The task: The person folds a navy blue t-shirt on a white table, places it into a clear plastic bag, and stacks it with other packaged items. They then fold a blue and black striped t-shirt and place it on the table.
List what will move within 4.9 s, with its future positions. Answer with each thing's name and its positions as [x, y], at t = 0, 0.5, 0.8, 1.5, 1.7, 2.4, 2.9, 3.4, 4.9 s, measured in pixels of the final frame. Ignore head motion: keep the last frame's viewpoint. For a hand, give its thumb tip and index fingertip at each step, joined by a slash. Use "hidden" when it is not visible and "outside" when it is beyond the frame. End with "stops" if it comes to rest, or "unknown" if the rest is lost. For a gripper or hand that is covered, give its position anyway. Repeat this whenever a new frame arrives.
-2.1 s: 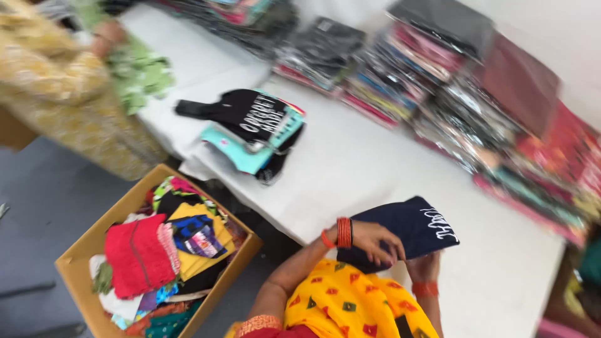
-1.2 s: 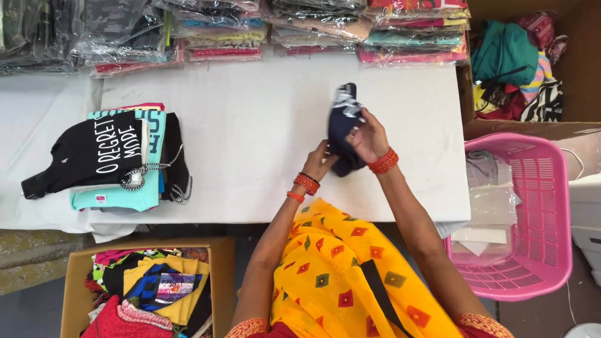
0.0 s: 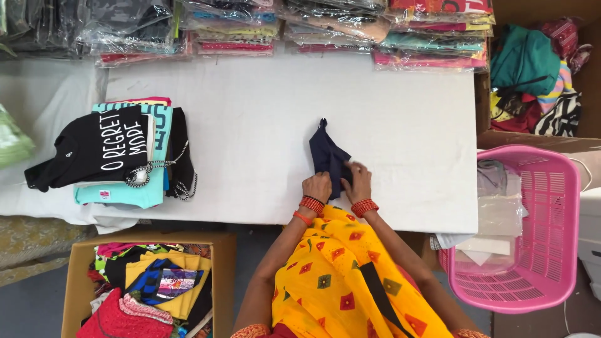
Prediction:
navy blue t-shirt: [330, 161] [337, 155] [342, 140] [336, 133] [315, 139] [363, 138] [354, 212] [345, 123] [340, 123]
left hand: [328, 179]/[325, 180] [238, 143]/[238, 144] [234, 128]/[230, 123] [323, 171]/[322, 151] [338, 144]/[355, 111] [381, 110]/[387, 102] [298, 246]/[309, 239] [279, 78]/[276, 71] [263, 181]/[258, 163]
right hand: [343, 180]/[347, 163] [441, 136]/[443, 133] [455, 104]/[468, 97] [407, 150]/[404, 152] [363, 156]/[357, 152] [349, 168]/[356, 167] [414, 247]/[408, 234] [439, 92]/[450, 77] [422, 173]/[441, 168]

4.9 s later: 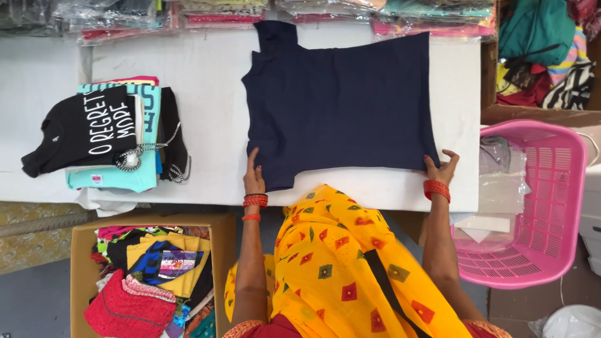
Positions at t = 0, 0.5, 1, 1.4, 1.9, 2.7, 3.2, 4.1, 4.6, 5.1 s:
navy blue t-shirt: [338, 108] [335, 112] [337, 119] [337, 122] [343, 119] [343, 119] [343, 119] [342, 118] [335, 129] [335, 129]
left hand: [259, 167]/[253, 148] [260, 180]/[252, 164] [270, 184]/[250, 164] [314, 160]/[309, 139] [271, 163]/[257, 144] [264, 112]/[245, 100] [262, 111]/[250, 97] [258, 93]/[247, 83] [283, 116]/[272, 100] [301, 137]/[288, 117]
right hand: [425, 157]/[446, 152] [430, 166]/[445, 160] [425, 173]/[440, 160] [353, 162]/[362, 140] [407, 155]/[424, 139] [420, 115]/[431, 96] [394, 109]/[395, 91] [386, 120]/[396, 102] [392, 129]/[399, 111] [386, 145]/[399, 126]

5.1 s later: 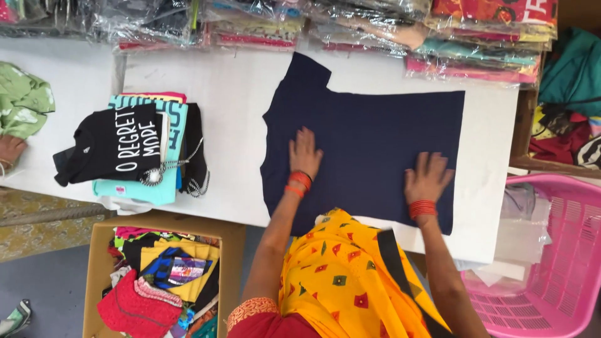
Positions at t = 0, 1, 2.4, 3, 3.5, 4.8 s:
navy blue t-shirt: [359, 152] [359, 152] [353, 155] [354, 137] stops
left hand: [321, 151]/[311, 130] [290, 186]/[277, 170] [273, 209]/[261, 193] [270, 149]/[264, 141] [262, 164]/[258, 162] [273, 173]/[269, 166]
right hand: [408, 170]/[424, 151] [417, 209]/[434, 193] [441, 216]/[441, 211] [438, 162]/[449, 156] [440, 180]/[458, 171] [349, 182]/[350, 177]

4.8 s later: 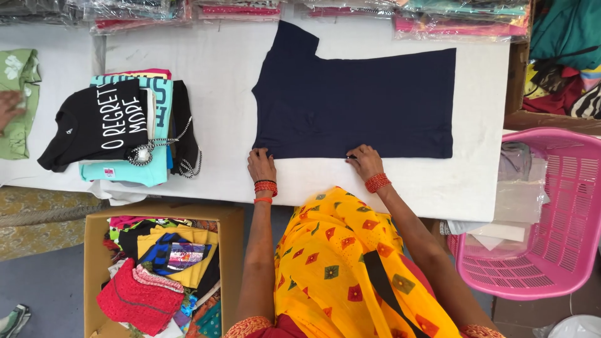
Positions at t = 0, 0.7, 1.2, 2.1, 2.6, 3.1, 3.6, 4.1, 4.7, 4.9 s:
navy blue t-shirt: [349, 105] [348, 107] [350, 107] [359, 105] [360, 103] [356, 102] [357, 94] [354, 104] [359, 117] [359, 117]
left hand: [270, 156]/[265, 149] [289, 139]/[288, 129] [284, 119]/[275, 103] [290, 109]/[283, 101] [290, 108]/[289, 104] [285, 142]/[289, 139] [279, 109]/[268, 88] [271, 132]/[271, 126] [298, 152]/[291, 133] [292, 152]/[280, 133]
right hand: [347, 160]/[349, 155] [385, 167]/[389, 168] [347, 157]/[347, 150] [330, 137]/[329, 129] [323, 141]/[322, 132] [318, 129]/[316, 116] [309, 109]/[313, 87] [314, 130]/[310, 126] [299, 163]/[300, 136] [304, 164]/[302, 138]

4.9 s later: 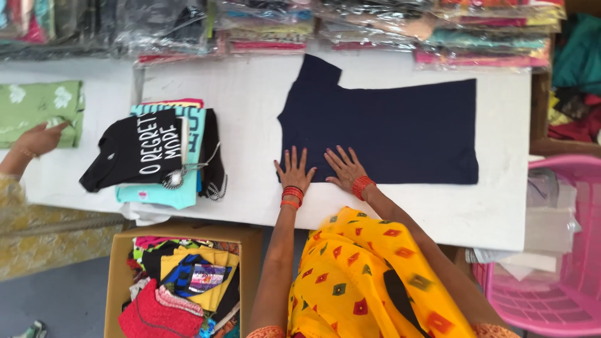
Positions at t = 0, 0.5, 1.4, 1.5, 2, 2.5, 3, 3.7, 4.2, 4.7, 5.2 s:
navy blue t-shirt: [376, 131] [376, 131] [376, 131] [376, 131] [381, 148] [383, 138] [380, 142] [378, 138] [382, 137] stops
left hand: [314, 166]/[303, 147] [336, 172]/[332, 151] [321, 101]/[317, 86] [318, 95]/[309, 80] [317, 81]/[305, 77] [317, 88]/[305, 74] [298, 140]/[300, 136] [288, 145]/[297, 145] [292, 110]/[287, 100] [289, 109]/[292, 106] [331, 128]/[318, 110]
right hand: [326, 179]/[325, 153] [423, 170]/[433, 146] [449, 108]/[457, 87] [454, 102]/[464, 82] [453, 105]/[461, 87] [466, 98]/[467, 93] [466, 133]/[465, 131] [473, 133]/[465, 133] [433, 116]/[440, 99] [440, 115]/[453, 97] [419, 124]/[435, 103]

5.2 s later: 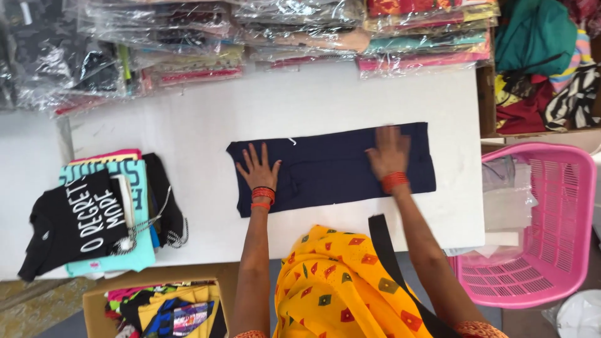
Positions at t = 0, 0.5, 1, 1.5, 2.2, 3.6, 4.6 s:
navy blue t-shirt: [333, 169] [333, 169] [331, 164] [315, 173] [293, 171] [325, 178] [336, 188]
left hand: [281, 160]/[264, 143] [278, 170]/[258, 156] [310, 203]/[300, 183] [285, 183]/[281, 170] [227, 221]/[230, 212] [297, 210]/[283, 191] [309, 173]/[293, 155]
right hand: [368, 148]/[381, 125] [416, 153]/[443, 152] [415, 149]/[428, 152] [368, 142]/[372, 138] [254, 173]/[259, 162] [381, 199]/[378, 193] [368, 157]/[378, 138]

